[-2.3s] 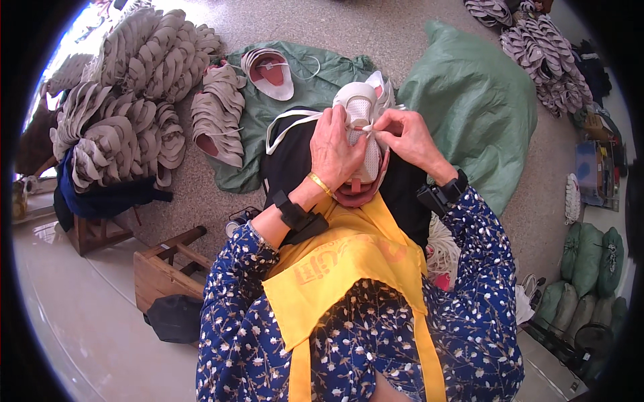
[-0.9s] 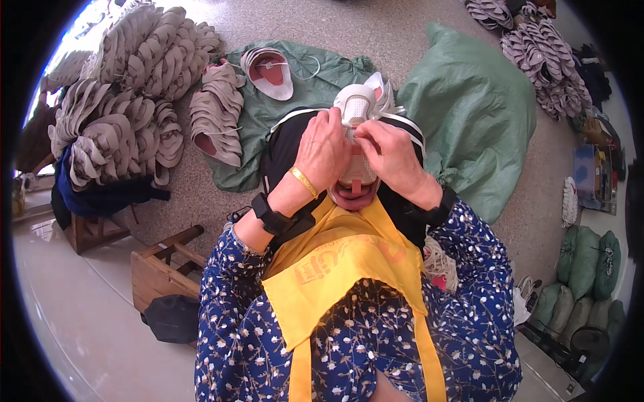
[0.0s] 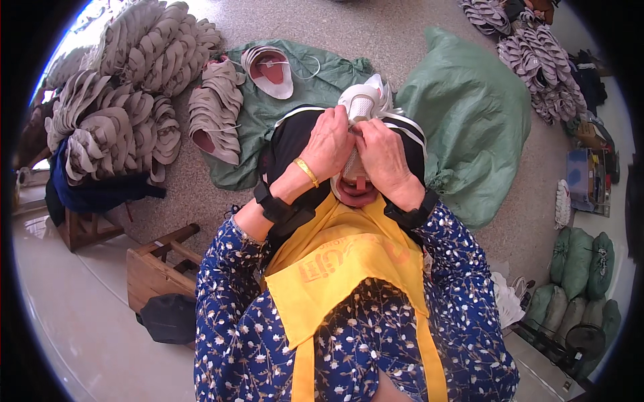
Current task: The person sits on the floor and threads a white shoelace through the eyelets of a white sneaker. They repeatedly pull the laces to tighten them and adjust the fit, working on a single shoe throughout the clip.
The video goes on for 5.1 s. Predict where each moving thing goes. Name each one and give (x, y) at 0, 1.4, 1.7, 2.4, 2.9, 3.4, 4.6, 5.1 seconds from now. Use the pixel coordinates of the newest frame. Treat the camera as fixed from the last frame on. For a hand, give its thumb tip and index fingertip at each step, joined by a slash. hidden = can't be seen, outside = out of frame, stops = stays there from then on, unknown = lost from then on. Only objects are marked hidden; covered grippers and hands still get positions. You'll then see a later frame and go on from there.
white shoelace: (351, 126) (402, 137) (400, 131) (389, 113) (387, 123) (371, 121) (372, 117) (389, 121)
white and pink sneaker: (355, 147) (370, 154) (370, 154) (370, 154) (370, 154) (362, 149) stops
left hand: (346, 133)/(344, 120) (380, 144)/(378, 134) (386, 122)/(383, 126) (385, 117)/(383, 126) (378, 130)/(371, 120) (362, 140)/(364, 114) (343, 115)/(339, 111) (369, 135)/(368, 115)
right hand: (359, 134)/(359, 132) (424, 146)/(429, 145) (414, 106)/(410, 99) (398, 110)/(387, 98) (395, 105)/(389, 107) (392, 85)/(394, 90) unknown

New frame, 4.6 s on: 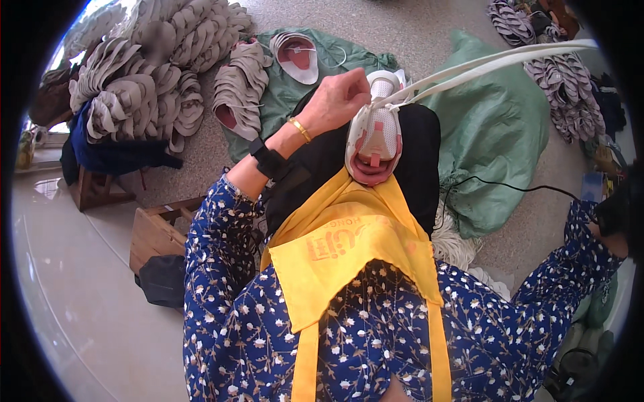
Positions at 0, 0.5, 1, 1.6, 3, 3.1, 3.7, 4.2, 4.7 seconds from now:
white shoelace: (394, 100) (411, 103) (416, 128) (380, 112) (387, 106) (383, 110) stops
left hand: (366, 95)/(362, 91) (390, 115)/(390, 95) (344, 130)/(331, 129) (355, 110)/(349, 104) (376, 109)/(368, 107) (371, 106)/(363, 106) (367, 103)/(362, 108) (367, 106)/(363, 103) (369, 111)/(363, 106)

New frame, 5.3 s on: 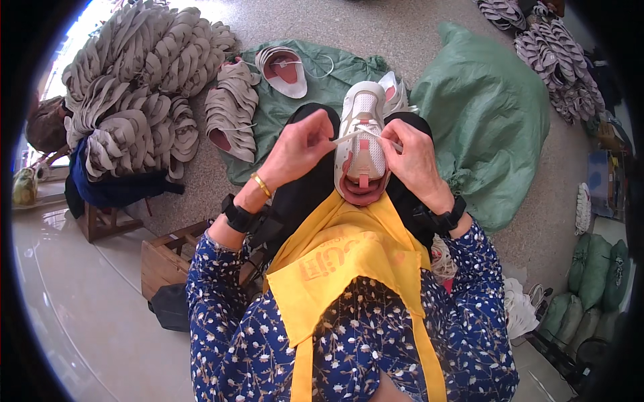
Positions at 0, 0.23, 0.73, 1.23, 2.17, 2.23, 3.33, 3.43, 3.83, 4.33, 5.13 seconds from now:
left hand: (332, 143)/(324, 138) (337, 141)/(328, 137) (347, 138)/(345, 131) (321, 143)/(316, 138) (155, 167)/(151, 171) (151, 167)/(147, 171) (307, 164)/(300, 166) (317, 156)/(309, 156) (330, 130)/(322, 129) (334, 129)/(325, 129) (340, 129)/(333, 128)
right hand: (382, 138)/(389, 135) (379, 134)/(385, 128) (380, 127)/(382, 121) (399, 135)/(401, 133) (519, 191)/(519, 189) (520, 193)/(520, 190) (403, 153)/(402, 151) (396, 139)/(392, 129) (387, 124)/(381, 113) (383, 127)/(379, 121) (381, 129)/(381, 124)

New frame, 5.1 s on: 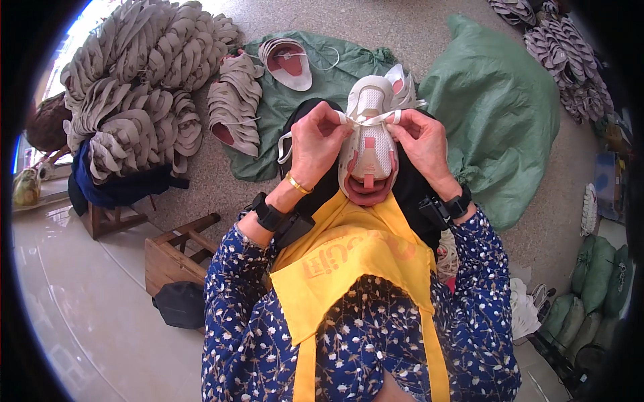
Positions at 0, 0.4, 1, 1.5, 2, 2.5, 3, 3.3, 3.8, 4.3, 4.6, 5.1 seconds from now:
white shoelace: (368, 121) (369, 120) (370, 120) (373, 120) (371, 119) (365, 122) (355, 119) (358, 121) (378, 119) (376, 130) stops
left hand: (347, 126)/(339, 124) (349, 127)/(340, 123) (353, 127)/(345, 124) (378, 140)/(355, 119) (370, 142)/(352, 125) (353, 138)/(351, 127) (350, 134)/(348, 125) (350, 133)/(350, 123) (367, 135)/(367, 125) (345, 118)/(339, 128) (180, 136)/(181, 147) (342, 142)/(342, 127)
right hand: (389, 125)/(389, 120) (391, 123)/(393, 118) (392, 133)/(395, 130) (396, 132)/(396, 127) (392, 133)/(390, 129) (372, 140)/(373, 136) (358, 131)/(365, 127) (365, 129)/(371, 130) (381, 105)/(385, 114) (402, 117)/(402, 130) (523, 172)/(523, 179) (431, 145)/(425, 140)

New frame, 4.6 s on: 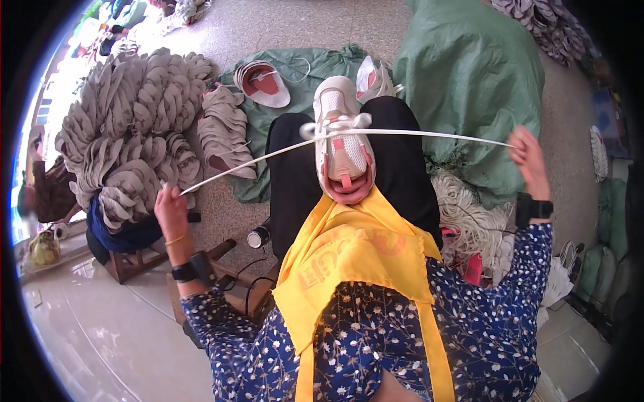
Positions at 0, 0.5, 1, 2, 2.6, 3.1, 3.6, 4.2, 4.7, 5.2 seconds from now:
left hand: (175, 177)/(179, 186) (315, 149)/(310, 135) (324, 139)/(318, 132) (332, 144)/(321, 143) (275, 174)/(266, 174) (302, 165)/(295, 162) (286, 161)/(282, 160) (207, 194)/(203, 196) (173, 206)/(170, 211) (147, 157)/(147, 161)
right hand: (517, 131)/(519, 140) (405, 129)/(400, 125) (387, 138)/(392, 143) (362, 121)/(368, 118) (360, 136)/(360, 122) (371, 139)/(369, 123) (404, 126)/(403, 122) (507, 146)/(504, 142) (520, 150)/(518, 147) (505, 106)/(500, 106)

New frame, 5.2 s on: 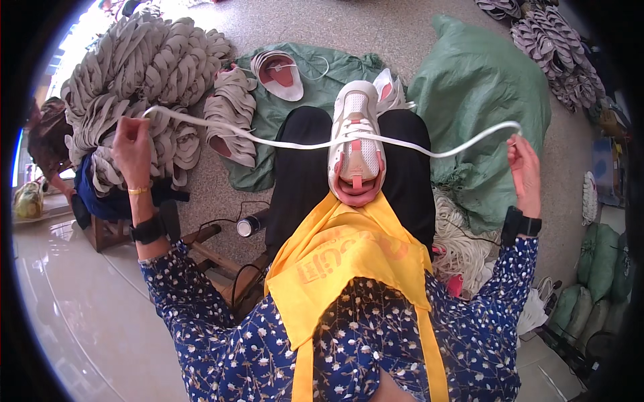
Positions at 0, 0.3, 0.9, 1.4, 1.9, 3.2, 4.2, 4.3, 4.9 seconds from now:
left hand: (153, 123)/(151, 126) (293, 178)/(289, 178) (323, 142)/(320, 140) (325, 141)/(322, 141) (331, 135)/(329, 135) (343, 144)/(331, 137) (344, 150)/(338, 135) (343, 151)/(337, 135) (339, 147)/(332, 137)
right hand: (511, 139)/(506, 138) (410, 160)/(411, 168) (386, 133)/(385, 132) (386, 134)/(388, 133) (382, 138)/(385, 137) (381, 149)/(387, 136) (386, 146)/(380, 138) (386, 146)/(380, 138) (369, 157)/(364, 151)

